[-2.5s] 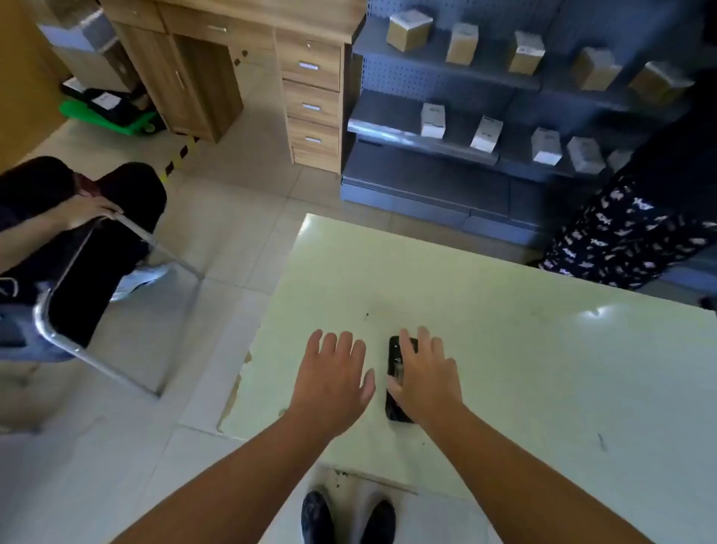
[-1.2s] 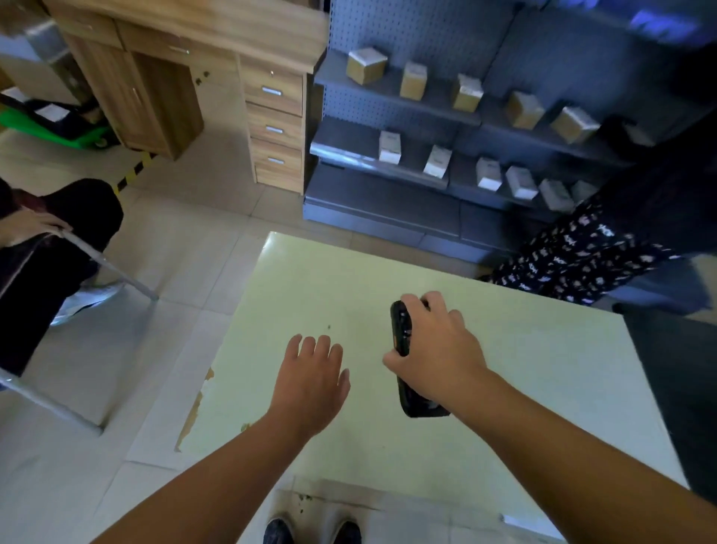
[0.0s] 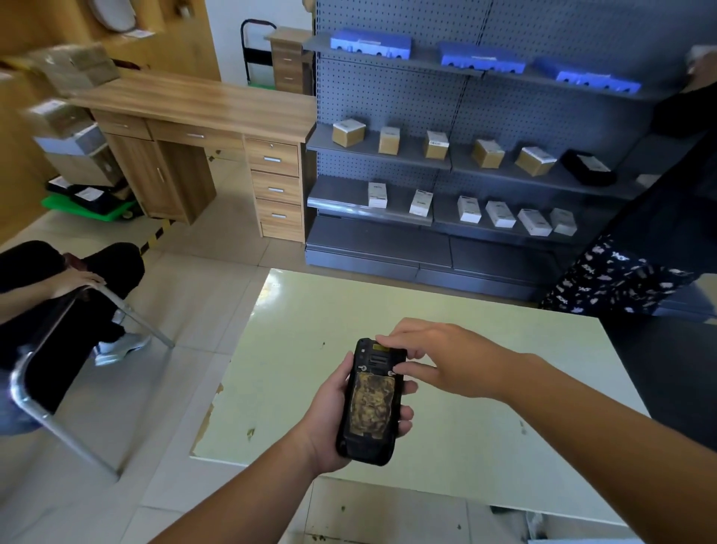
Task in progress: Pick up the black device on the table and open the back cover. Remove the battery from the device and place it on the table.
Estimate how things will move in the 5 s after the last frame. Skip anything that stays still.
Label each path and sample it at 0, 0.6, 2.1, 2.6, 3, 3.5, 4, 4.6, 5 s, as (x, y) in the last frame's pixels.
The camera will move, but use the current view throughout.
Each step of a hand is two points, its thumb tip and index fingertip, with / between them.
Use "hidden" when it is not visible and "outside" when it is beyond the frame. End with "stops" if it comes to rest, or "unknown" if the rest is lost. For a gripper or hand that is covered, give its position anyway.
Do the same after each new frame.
black handheld device: (372, 402) (371, 405) (354, 390) (348, 383) (343, 381) (338, 376) (334, 392) (336, 403) (344, 394)
worn brown and black back cover: (371, 407) (372, 411) (359, 400) (356, 396) (357, 395) (355, 380) (393, 356) (393, 396) hidden
left hand: (362, 349)/(413, 373) (359, 355)/(406, 377) (336, 348)/(378, 355) (330, 345)/(369, 348) (322, 345)/(363, 352) (317, 343)/(359, 350) (309, 359)/(349, 365) (311, 371)/(351, 378) (319, 360)/(358, 370)
right hand: (395, 363)/(372, 343) (373, 374)/(368, 340) (363, 361)/(351, 359) (355, 364)/(340, 351) (360, 343)/(356, 337) (329, 372)/(343, 339) (373, 345)/(389, 322) (378, 386)/(391, 362) (343, 428)/(330, 390)

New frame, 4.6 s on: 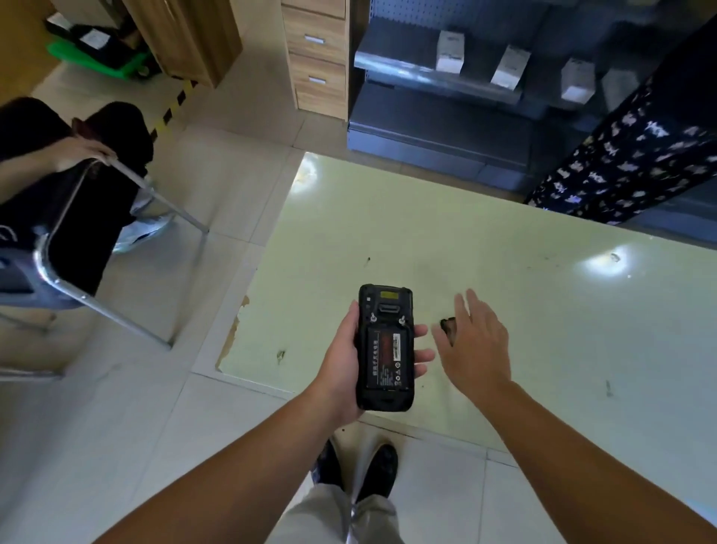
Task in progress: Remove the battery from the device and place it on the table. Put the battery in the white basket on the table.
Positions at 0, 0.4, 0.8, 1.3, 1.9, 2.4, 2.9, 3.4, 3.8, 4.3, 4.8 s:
black handheld device: (385, 348) (402, 351) (410, 361) (411, 352) (404, 333) (394, 327) (390, 327) (384, 334) (384, 334) (384, 334) hidden
black rectangular battery: (387, 358) (403, 364) (406, 372) (410, 361) (413, 341) (434, 350) (441, 357) (477, 348) (561, 393) outside outside
left hand: (355, 305)/(407, 318) (370, 302)/(425, 321) (377, 305)/(437, 333) (379, 302)/(439, 329) (381, 287)/(433, 307) (387, 288)/(382, 298) (411, 332)/(370, 304) (409, 365)/(406, 328) (469, 396)/(464, 356) outside outside
right hand: (437, 326)/(456, 296) (403, 413)/(385, 351) (415, 411)/(400, 354) (434, 387)/(412, 349) (386, 360)/(409, 313) (417, 354)/(428, 330) (420, 362)/(439, 341) (469, 356)/(482, 325) (542, 403)/(565, 374) outside outside

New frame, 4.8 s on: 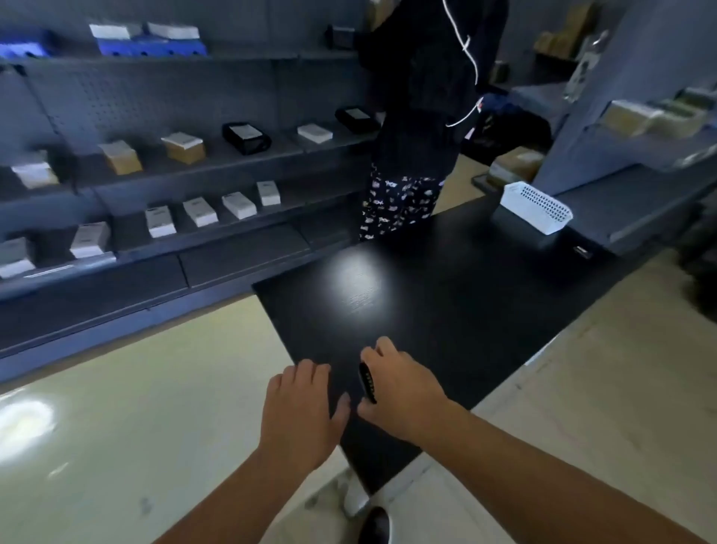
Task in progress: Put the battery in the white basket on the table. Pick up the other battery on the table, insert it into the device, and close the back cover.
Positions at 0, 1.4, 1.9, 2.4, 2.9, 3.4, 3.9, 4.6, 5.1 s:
black rectangular battery: (369, 381) (589, 225) (589, 210) (540, 207) (533, 214) (542, 211) (542, 211) hidden hidden
black rectangular battery: (581, 251) (581, 251) (581, 251) (581, 251) (581, 251) (581, 251) (572, 244) (502, 294) (376, 413)
left hand: (353, 390)/(333, 371) (574, 219)/(548, 225) (562, 202)/(536, 213) (540, 201)/(520, 205) (534, 212)/(517, 220) (544, 223)/(526, 230) (537, 231)/(516, 238) (504, 317)/(472, 323) (360, 516)/(320, 525)
right hand: (355, 396)/(362, 361) (591, 228)/(584, 216) (590, 213)/(584, 205) (543, 210)/(541, 203) (537, 214)/(533, 209) (609, 267)/(578, 255) (586, 249)/(560, 243) (516, 300)/(491, 298) (392, 428)/(359, 426)

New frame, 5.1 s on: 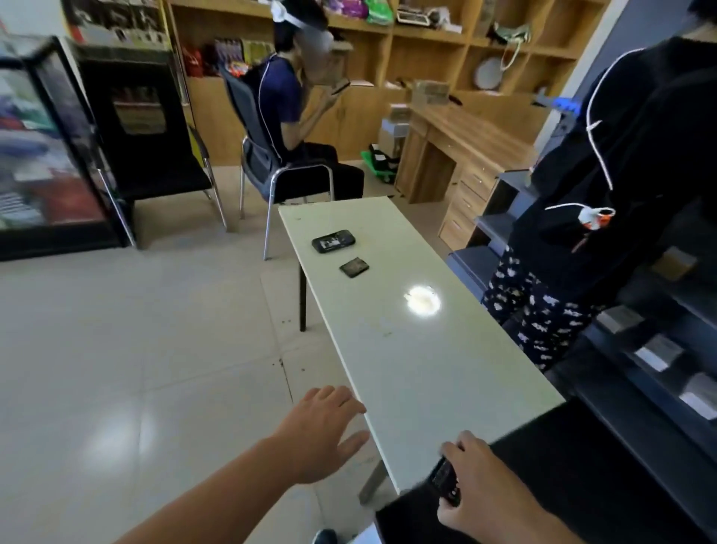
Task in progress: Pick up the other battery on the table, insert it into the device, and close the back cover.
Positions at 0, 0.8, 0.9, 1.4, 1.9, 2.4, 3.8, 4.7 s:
black handheld device: (334, 241) (334, 241) (334, 241) (334, 241) (338, 242) (343, 213) (351, 199) (334, 205)
black rectangular battery: (446, 480) (324, 252) (319, 245) (328, 221) (339, 225) (350, 201) (348, 191) (332, 204)
left hand: (367, 429)/(365, 404) (289, 223)/(293, 227) (292, 217)/(295, 223) (325, 221)/(326, 220) (342, 245)/(338, 233) (353, 207)/(357, 214) (359, 180)/(367, 201) (345, 189)/(350, 211)
right hand: (433, 492)/(433, 457) (316, 252)/(325, 244) (313, 245)/(322, 236) (325, 219)/(332, 217) (337, 222)/(345, 223) (344, 202)/(353, 193) (345, 187)/(352, 188) (339, 271)/(362, 260)

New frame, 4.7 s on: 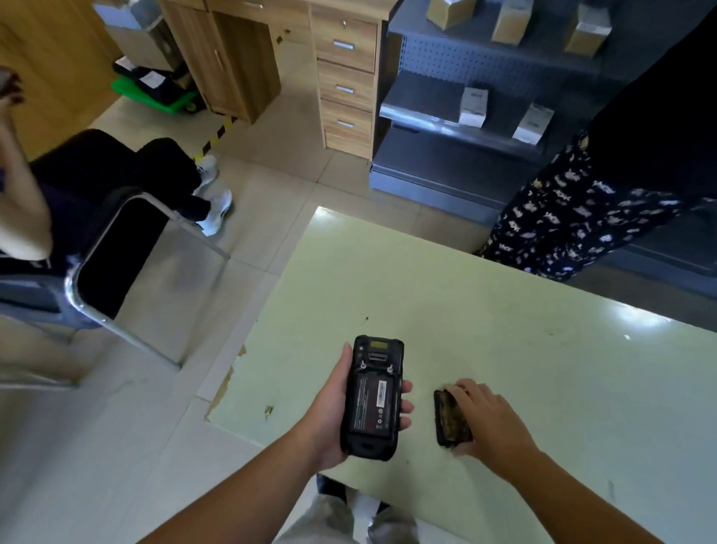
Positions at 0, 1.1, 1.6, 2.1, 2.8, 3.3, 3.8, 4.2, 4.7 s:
black handheld device: (373, 397) (443, 376) (445, 380) (454, 391) (452, 395) (456, 406) (460, 404) (466, 392) (460, 400)
worn brown and black back cover: (453, 416) (465, 400) (467, 406) (465, 405) (482, 430) (477, 432) (474, 428) (502, 439) (499, 458)
left hand: (354, 342)/(411, 380) (420, 304)/(484, 325) (421, 309)/(486, 336) (441, 321)/(494, 348) (422, 322)/(492, 349) (437, 327)/(505, 369) (454, 328)/(506, 364) (440, 316)/(500, 345) (444, 322)/(506, 357)
right hand: (450, 453)/(443, 387) (467, 353)/(432, 323) (463, 377)/(437, 331) (466, 381)/(447, 340) (475, 404)/(460, 367) (468, 409)/(455, 361) (466, 406)/(454, 359) (484, 409)/(477, 367) (479, 419)/(469, 379)

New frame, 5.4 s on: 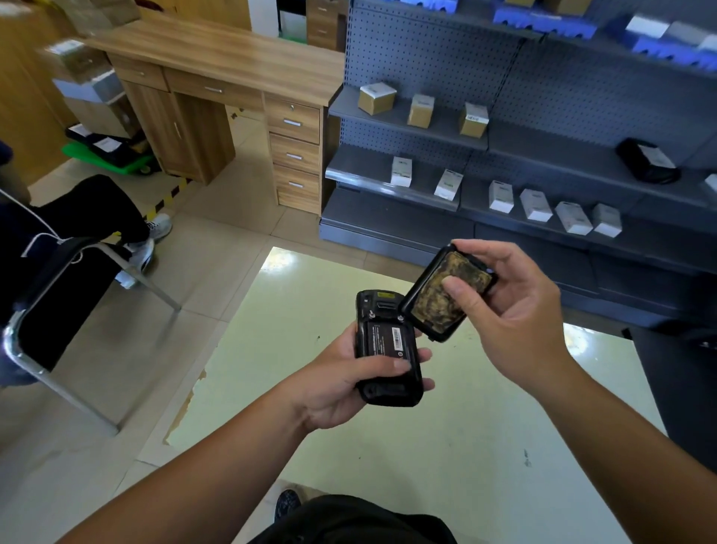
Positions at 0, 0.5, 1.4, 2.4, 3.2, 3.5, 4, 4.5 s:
black handheld device: (388, 348) (389, 335) (388, 328) (386, 347) (382, 350) (379, 361) (375, 361) (366, 379)
worn brown and black back cover: (448, 293) (420, 316) (401, 328) (387, 354) (382, 358) (379, 368) (376, 369) (369, 383)
left hand: (407, 369)/(407, 328) (367, 280)/(428, 303) (352, 273)/(415, 292) (394, 318)/(407, 314) (373, 317)/(397, 329) (363, 330)/(388, 343) (355, 335)/(384, 353) (331, 327)/(378, 355)
right hand: (449, 284)/(458, 250) (424, 304)/(422, 268) (395, 322)/(386, 281) (384, 336)/(397, 299) (402, 320)/(386, 344) (402, 332)/(392, 363) (410, 347)/(405, 373) (341, 364)/(376, 318)

